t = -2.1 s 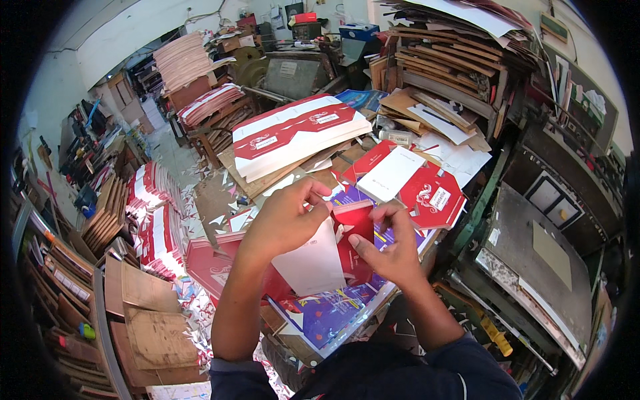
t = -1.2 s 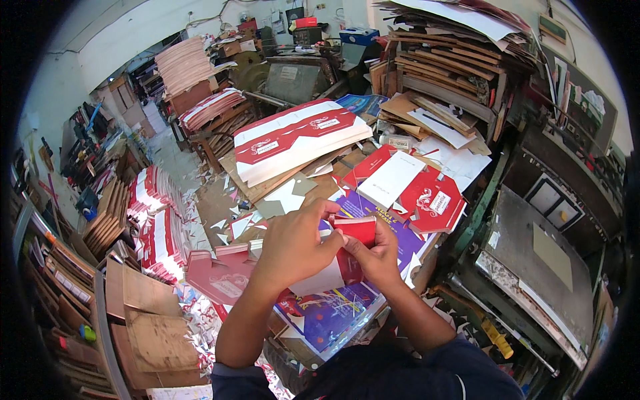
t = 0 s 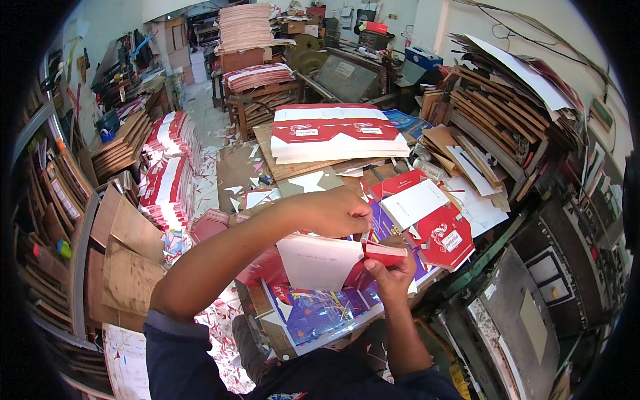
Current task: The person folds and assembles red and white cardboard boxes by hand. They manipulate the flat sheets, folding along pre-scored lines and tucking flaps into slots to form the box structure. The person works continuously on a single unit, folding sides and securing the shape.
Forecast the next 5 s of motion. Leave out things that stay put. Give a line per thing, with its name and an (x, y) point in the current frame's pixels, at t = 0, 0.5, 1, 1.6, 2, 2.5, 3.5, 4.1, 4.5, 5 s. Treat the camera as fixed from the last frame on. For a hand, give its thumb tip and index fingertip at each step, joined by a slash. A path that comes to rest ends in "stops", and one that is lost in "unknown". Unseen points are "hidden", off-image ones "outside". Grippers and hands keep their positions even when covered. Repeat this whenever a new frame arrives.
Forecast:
stack of red and white box blanks: (312, 262) (317, 268) (278, 255) (283, 252) (279, 252) (277, 240) (309, 245) (323, 277) (340, 266) (334, 266)
left hand: (366, 230)/(360, 232) (358, 239)/(365, 221) (363, 287)/(368, 267) (365, 293)/(371, 276) (359, 303)/(368, 286) (359, 294)/(371, 276) (361, 280)/(375, 250) (358, 248)/(355, 228) (355, 261)/(358, 250) (358, 246)/(363, 210)
right hand: (366, 262)/(376, 249) (364, 259)/(367, 243) (395, 258)/(373, 261) (362, 281)/(354, 278) (353, 278)/(357, 284) (360, 268)/(348, 277) (511, 262)/(494, 239) (383, 242)/(383, 228) (381, 220)/(376, 216) (363, 265)/(375, 241)

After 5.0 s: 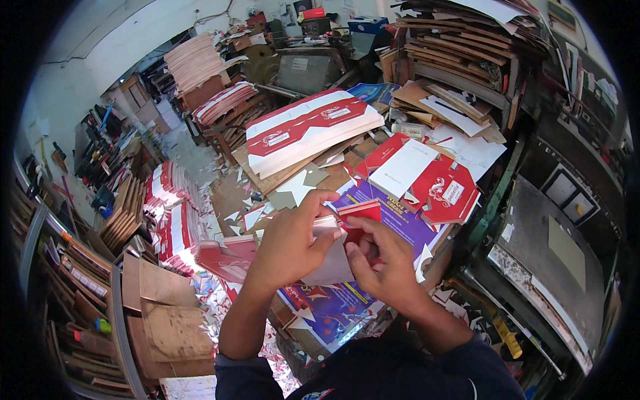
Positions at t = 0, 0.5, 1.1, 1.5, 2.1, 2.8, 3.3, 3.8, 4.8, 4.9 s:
stack of red and white box blanks: (322, 262) (317, 268) (325, 265) (330, 266) (189, 257) (148, 315) (126, 336) (156, 304) (375, 194) (380, 188)
left hand: (339, 235)/(333, 199) (358, 219)/(341, 208) (358, 205)/(337, 204) (357, 241)/(330, 222) (107, 277)/(107, 271) (111, 374)/(113, 364) (112, 397)/(108, 391) (108, 363)/(111, 343) (316, 203)/(301, 188) (325, 189)/(309, 171)
right hand: (351, 252)/(355, 225) (351, 241)/(364, 237) (349, 285)/(349, 278) (369, 259)/(371, 260) (414, 199)/(415, 197) (363, 199)/(366, 201) (264, 329)/(254, 320) (295, 289)/(282, 268) (452, 213)/(457, 201) (459, 205)/(464, 195)

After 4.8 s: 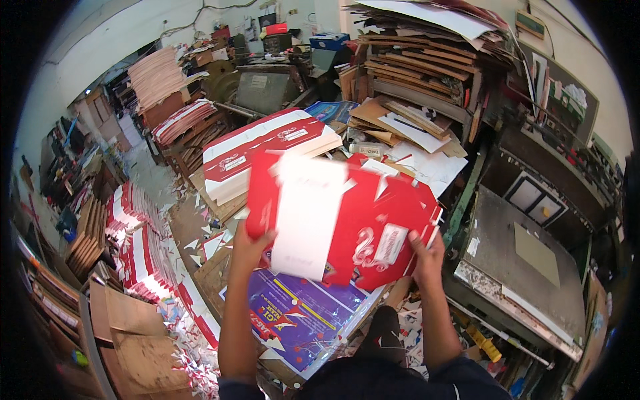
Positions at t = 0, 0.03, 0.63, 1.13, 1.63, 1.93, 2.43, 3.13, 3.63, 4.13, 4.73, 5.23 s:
stack of red and white box blanks: (335, 220) (340, 213) (376, 193) (368, 178) (332, 192) (307, 224) (314, 209) (315, 255) (314, 252) (318, 244) (329, 246) (314, 257)
left hand: (276, 231)/(259, 215) (284, 217)/(266, 198) (311, 184)/(299, 177) (304, 195)/(289, 191) (274, 183)/(255, 172) (257, 232)/(238, 213) (267, 238)/(244, 220) (278, 307)/(251, 281) (274, 305)/(248, 278) (268, 284)/(256, 261) (268, 309)/(250, 292) (281, 312)/(270, 310)
right hand: (415, 234)/(420, 220) (422, 225)/(427, 214) (433, 210)/(439, 216) (427, 204)/(437, 198) (431, 204)/(439, 181) (401, 211)/(404, 191) (391, 216)/(396, 200) (386, 220)/(394, 227) (388, 219)/(396, 225) (388, 220)/(398, 225) stops

